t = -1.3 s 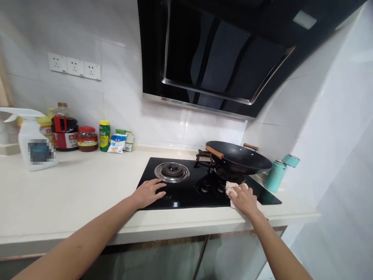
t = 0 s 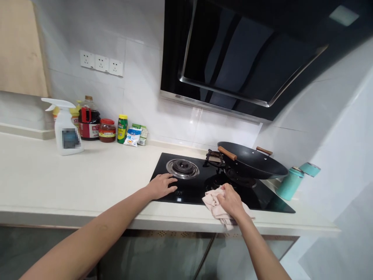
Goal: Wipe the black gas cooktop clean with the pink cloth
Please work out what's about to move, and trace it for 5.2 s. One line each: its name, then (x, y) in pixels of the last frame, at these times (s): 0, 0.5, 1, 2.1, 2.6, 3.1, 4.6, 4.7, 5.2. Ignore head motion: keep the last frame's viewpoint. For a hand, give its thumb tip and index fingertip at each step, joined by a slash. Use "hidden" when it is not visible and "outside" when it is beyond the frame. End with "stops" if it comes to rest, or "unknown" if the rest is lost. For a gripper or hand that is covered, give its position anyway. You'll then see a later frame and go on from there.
pink cloth: (222, 205) (199, 202) (196, 191) (199, 179) (204, 170) hidden (191, 187) (192, 187) (185, 197)
left hand: (176, 187)/(177, 181) (177, 188)/(177, 181) (176, 188)/(176, 182) (175, 189)/(176, 182) (176, 189)/(177, 183) (176, 183)/(178, 178) (173, 174)/(175, 176) stops
right hand: (221, 195)/(221, 191) (195, 187)/(193, 184) (192, 178)/(196, 173) (196, 179)/(197, 171) (199, 165)/(202, 164) unknown

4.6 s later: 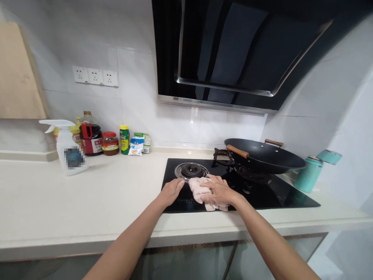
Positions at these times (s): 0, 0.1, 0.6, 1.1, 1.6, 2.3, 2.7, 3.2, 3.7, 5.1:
pink cloth: (205, 192) (206, 192) (200, 205) (205, 194) (210, 182) (239, 209) (213, 209) (214, 204) (263, 206) (214, 176)
right hand: (202, 199)/(199, 186) (199, 194)/(199, 183) (205, 219)/(199, 205) (206, 202)/(203, 187) (203, 188)/(204, 179) (252, 226)/(239, 215) (200, 224)/(196, 208) (202, 217)/(199, 204) (261, 208)/(255, 201) (203, 176)/(209, 171)

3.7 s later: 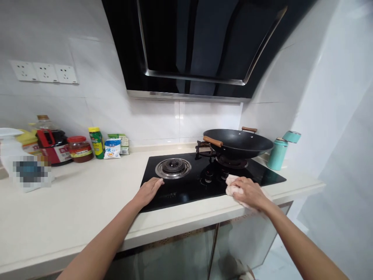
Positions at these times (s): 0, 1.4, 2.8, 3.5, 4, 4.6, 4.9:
pink cloth: (238, 190) (194, 169) (229, 199) (191, 210) (191, 213) stops
left hand: (162, 179)/(164, 185) (163, 181)/(166, 182) (164, 182)/(166, 187) (165, 183)/(166, 188) (165, 184)/(166, 189) (166, 186)/(168, 188) (166, 190)/(169, 188)
right hand: (236, 192)/(231, 186) (183, 171)/(189, 164) (225, 195)/(225, 190) (186, 209)/(185, 201) stops

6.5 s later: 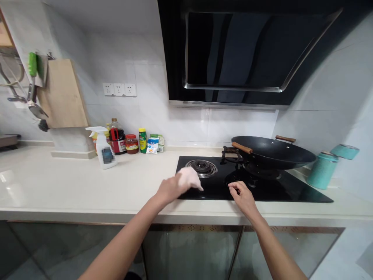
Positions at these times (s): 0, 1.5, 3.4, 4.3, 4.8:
pink cloth: (189, 179) (226, 197) (190, 190) stops
left hand: (187, 185)/(183, 177) (241, 203)/(239, 191) (208, 196)/(203, 184) unknown
right hand: (232, 188)/(228, 187) (244, 189)/(241, 192) (152, 229)/(156, 212) unknown

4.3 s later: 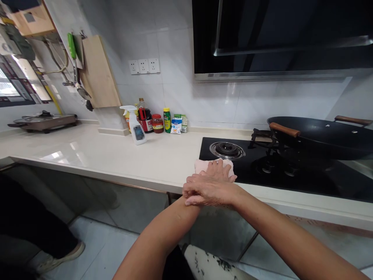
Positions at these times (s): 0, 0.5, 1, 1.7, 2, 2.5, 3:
pink cloth: (214, 169) (214, 169) (211, 170) (214, 171) (215, 172) (247, 172) (231, 172)

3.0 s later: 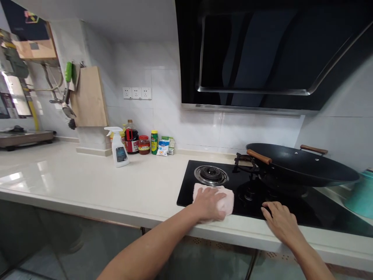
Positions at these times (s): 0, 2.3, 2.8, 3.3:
pink cloth: (214, 201) (177, 160) (166, 163) (188, 163)
left hand: (227, 218)/(227, 196) (184, 159)/(180, 157) (172, 159)/(169, 159) (197, 163)/(195, 160)

